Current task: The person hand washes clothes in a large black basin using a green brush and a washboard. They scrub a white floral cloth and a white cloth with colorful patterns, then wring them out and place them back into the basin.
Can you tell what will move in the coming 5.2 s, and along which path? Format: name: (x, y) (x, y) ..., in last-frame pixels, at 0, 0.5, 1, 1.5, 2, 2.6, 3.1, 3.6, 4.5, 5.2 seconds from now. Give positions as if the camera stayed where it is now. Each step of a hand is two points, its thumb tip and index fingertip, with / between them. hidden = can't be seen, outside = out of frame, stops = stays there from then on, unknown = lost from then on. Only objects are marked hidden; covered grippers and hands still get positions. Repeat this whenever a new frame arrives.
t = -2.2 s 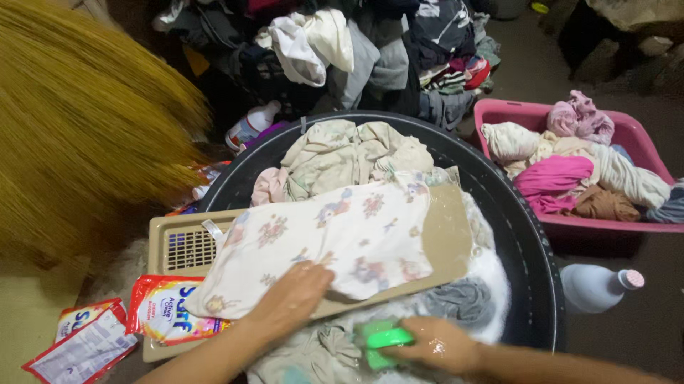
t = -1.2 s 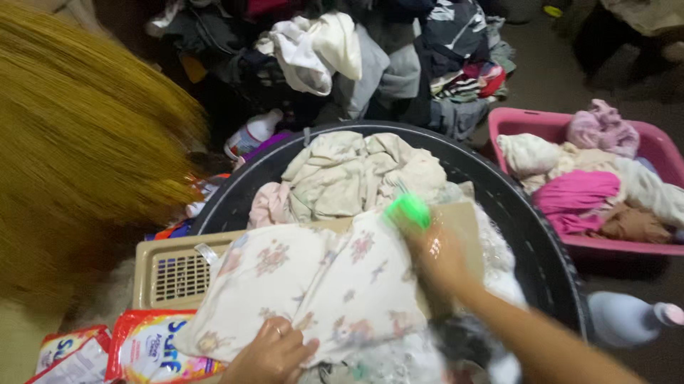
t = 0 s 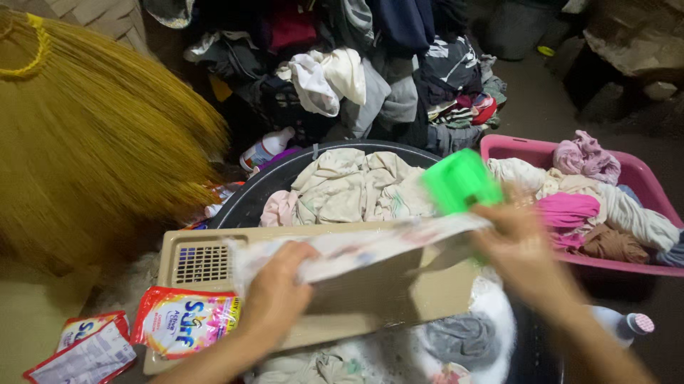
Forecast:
green scrub brush: (463, 189) (529, 177) (447, 236) (452, 221) (521, 229) (443, 229) (445, 232) (443, 238) (353, 252) (470, 256)
white garment with printed front: (358, 247) (406, 295) (377, 283) (374, 278) (390, 283) (384, 236) (377, 231) (375, 231) (387, 233) (387, 236)
left hand: (308, 286)/(315, 257) (302, 273)/(299, 279) (285, 293)/(288, 293) (282, 298)/(285, 300) (307, 230)/(313, 234) (314, 258)/(304, 260) (289, 276)/(292, 272) (279, 275)/(282, 273) (281, 279)/(284, 276) (294, 289)/(293, 296)
right hand: (467, 232)/(464, 215) (509, 220)/(528, 201) (424, 256)/(427, 241) (447, 245)/(469, 229) (492, 237)/(508, 229) (427, 239)/(437, 222) (425, 247)/(438, 221) (423, 259)/(432, 230) (354, 279)/(354, 248) (460, 286)/(463, 280)

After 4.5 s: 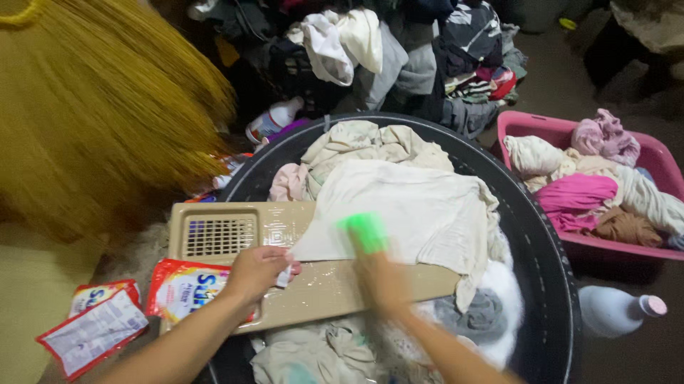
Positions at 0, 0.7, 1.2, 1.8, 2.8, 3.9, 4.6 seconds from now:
green scrub brush: (363, 234) (479, 242) (332, 228) (351, 209) (381, 378) (316, 278) (350, 209)
white garment with printed front: (398, 215) (397, 219) (401, 237) (407, 240) (397, 244) (398, 246) (402, 239)
left hand: (289, 259)/(292, 256) (303, 268)/(301, 276) (299, 301)/(293, 308) (297, 297)/(292, 306) (294, 292)/(293, 299) (290, 295)/(292, 306) (290, 295)/(289, 301)
right hand: (363, 261)/(364, 230) (468, 271)/(471, 265) (344, 258)/(328, 233) (389, 258)/(379, 231) outside/(395, 368) (361, 250)/(337, 226) (374, 232)/(349, 212)

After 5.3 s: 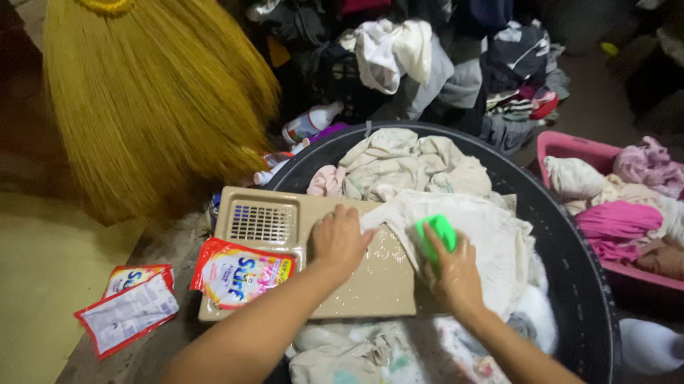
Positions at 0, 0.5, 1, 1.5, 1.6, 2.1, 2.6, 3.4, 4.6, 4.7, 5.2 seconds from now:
green scrub brush: (436, 236) (381, 244) (323, 282) (350, 234) (432, 190) (474, 251) (479, 250) (328, 283) (420, 199) (343, 269) (317, 278)
white garment with printed front: (462, 240) (444, 253) (435, 254) (436, 243) (418, 242) (420, 246) (418, 245) (439, 250) (420, 245) (435, 245) (434, 246)
left hand: (370, 233)/(352, 220) (314, 294)/(305, 288) (307, 300)/(297, 293) (310, 297)/(297, 304) (311, 298)/(298, 303) (308, 298)/(297, 301) (309, 299)/(297, 305) (313, 301)/(302, 307) (316, 295)/(303, 305) (317, 297)/(304, 305) (313, 303)/(303, 303)
right hand: (425, 268)/(424, 227) (373, 273)/(368, 243) (352, 263)/(364, 243) (400, 241)/(402, 232) (433, 223)/(436, 216) (452, 261)/(461, 243) (457, 267)/(460, 260) (365, 307)/(369, 282) (422, 217)/(429, 217) (383, 274)/(378, 265) (355, 284)/(346, 269)

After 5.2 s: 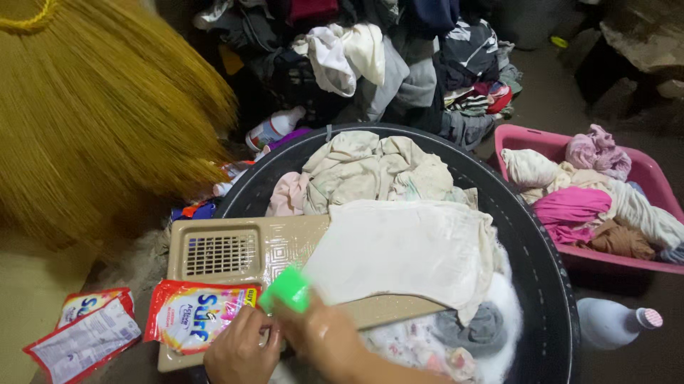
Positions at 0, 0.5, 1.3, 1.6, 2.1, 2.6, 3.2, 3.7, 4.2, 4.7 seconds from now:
green scrub brush: (286, 291) (439, 265) (381, 269) (426, 228) (404, 213) (401, 206) (328, 229) (451, 228) (304, 248) (381, 229)
white garment with printed front: (398, 251) (392, 258) (376, 274) (367, 279) (366, 280) (365, 278) (379, 278) (363, 284) (353, 286) (331, 291)
left hand: (279, 321)/(267, 324) (289, 318)/(271, 319) (283, 302)/(265, 301) (277, 299)/(262, 305) (275, 299)/(261, 308) (278, 298)/(265, 307) (278, 302)/(265, 310) (304, 273)/(278, 262) (246, 234)/(234, 231) (219, 247)/(211, 243)
right hand: (326, 293)/(316, 278) (434, 302)/(432, 288) (362, 314)/(369, 281) (409, 254)/(409, 247) (396, 242)/(402, 237) (387, 231)/(393, 208) (338, 260)/(321, 234) (440, 253)/(448, 222) (319, 291)/(307, 273) (378, 269)/(372, 255)

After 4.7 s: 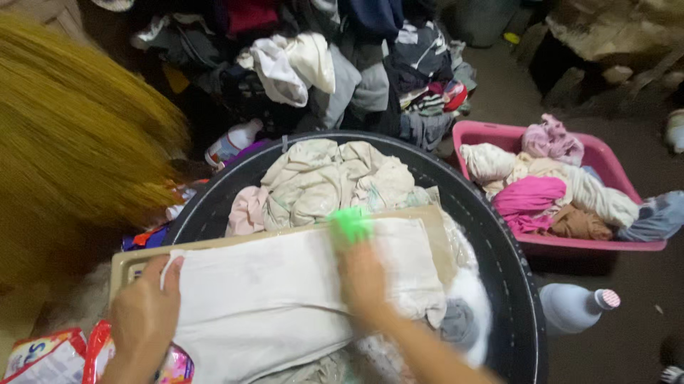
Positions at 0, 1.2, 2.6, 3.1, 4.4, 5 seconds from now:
green scrub brush: (349, 226) (436, 221) (348, 257) (444, 199) (399, 217) (300, 309)
white garment with printed front: (299, 293) (302, 288) (292, 279) (314, 278) (275, 251) (274, 250)
left hand: (174, 262)/(168, 259) (244, 257)/(231, 247) (269, 357)/(279, 341) (258, 274)/(237, 250) (260, 333)/(272, 315) (262, 331)/(263, 324)
right hand: (350, 266)/(343, 252) (396, 237)/(410, 234) (365, 288)/(368, 278) (416, 221)/(423, 212) (377, 257)/(372, 227) (396, 273)/(394, 240)

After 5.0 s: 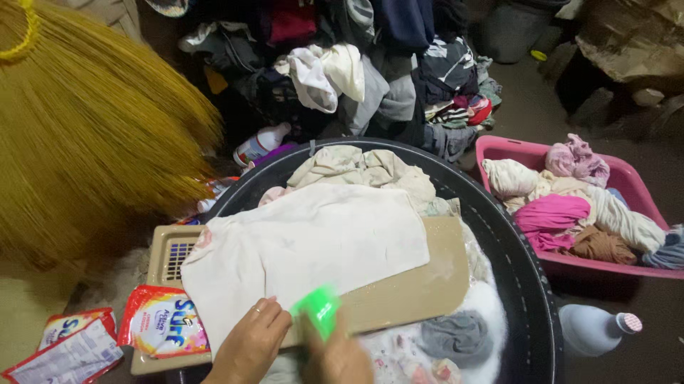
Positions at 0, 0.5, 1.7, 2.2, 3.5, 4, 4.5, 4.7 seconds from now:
green scrub brush: (317, 311) (316, 324) (422, 211) (450, 219) (474, 187) (449, 227) (480, 231) (492, 250)
white garment with printed front: (299, 251) (301, 248) (299, 248) (299, 252) (366, 300) (341, 285) (345, 285) (359, 287)
left hand: (283, 328)/(285, 322) (287, 326)/(283, 323) (291, 329)/(283, 326) (292, 328)/(284, 321) (267, 279)/(272, 280) (240, 279)/(236, 272) (242, 281)/(237, 275) (253, 260)/(258, 254)
right hand: (415, 284)/(415, 251) (420, 288)/(422, 253) (415, 237)/(425, 227) (433, 245)/(440, 219) (424, 226)/(433, 199) (413, 258)/(416, 246) (457, 255)/(460, 238) (461, 254)/(471, 251)

